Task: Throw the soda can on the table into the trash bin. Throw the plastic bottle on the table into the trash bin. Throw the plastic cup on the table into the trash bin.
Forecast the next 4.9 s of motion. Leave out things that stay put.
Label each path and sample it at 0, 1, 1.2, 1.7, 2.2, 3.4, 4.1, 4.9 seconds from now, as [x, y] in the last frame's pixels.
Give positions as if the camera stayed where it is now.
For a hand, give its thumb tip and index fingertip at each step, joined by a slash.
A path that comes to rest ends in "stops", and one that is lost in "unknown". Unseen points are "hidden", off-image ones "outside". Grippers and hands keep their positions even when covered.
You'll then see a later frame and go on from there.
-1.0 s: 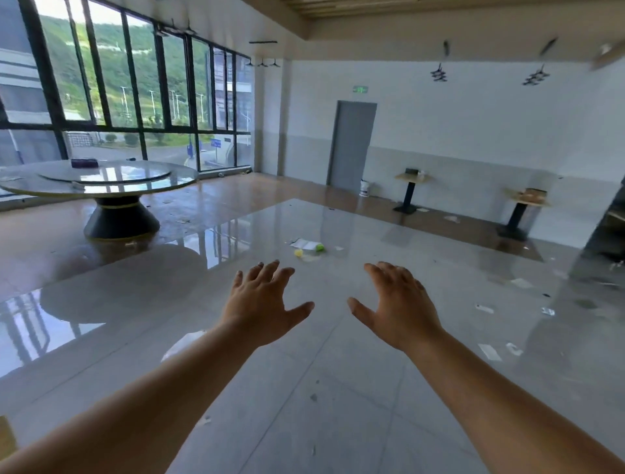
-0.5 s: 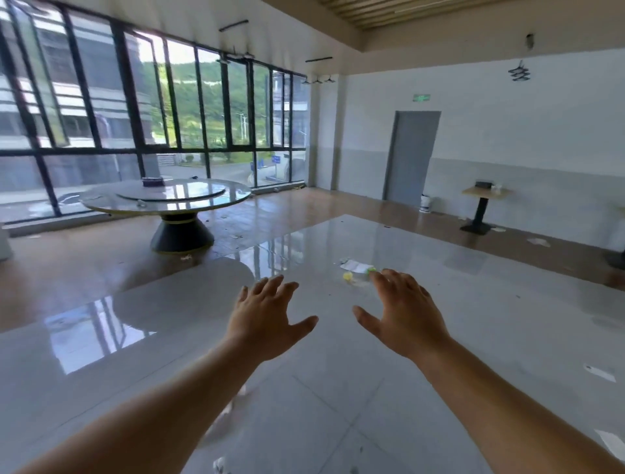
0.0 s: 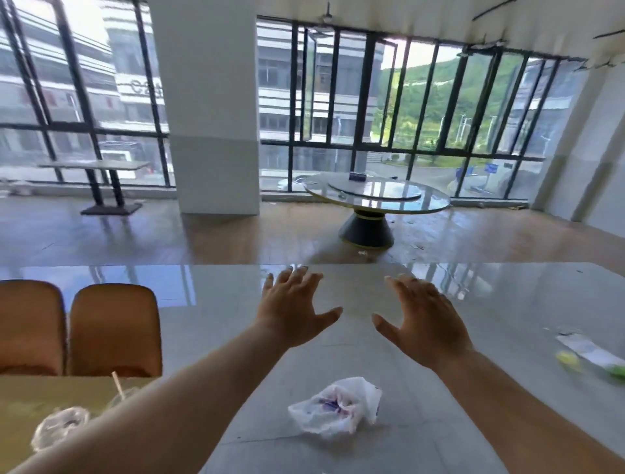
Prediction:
left hand: [340, 307]/[319, 273] [79, 335]/outside [69, 407]/outside outside outside outside stops
right hand: [373, 313]/[391, 280] [110, 312]/[93, 290] [86, 384]/[59, 360] outside outside outside outside [46, 439]/[63, 400]

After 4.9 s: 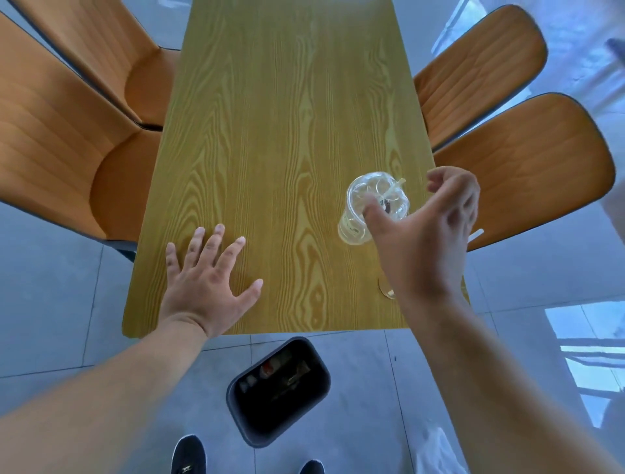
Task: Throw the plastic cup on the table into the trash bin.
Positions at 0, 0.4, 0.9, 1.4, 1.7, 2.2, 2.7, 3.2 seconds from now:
clear plastic cup with domed lid and straw: [369, 206] [354, 202] [300, 273] [294, 388] [287, 403] [287, 403] [287, 403] hidden
clear plastic cup with flat lid and white straw: [389, 284] [389, 284] [389, 284] [389, 284] [389, 284] [415, 272] [307, 278] [290, 376]
right hand: [370, 200]/[429, 187] [331, 206]/[379, 177] [272, 309]/[310, 249] [270, 439]/[302, 357] [329, 397]/[365, 346] [385, 283]/[461, 248] [279, 308]/[326, 243] [260, 426]/[299, 335]

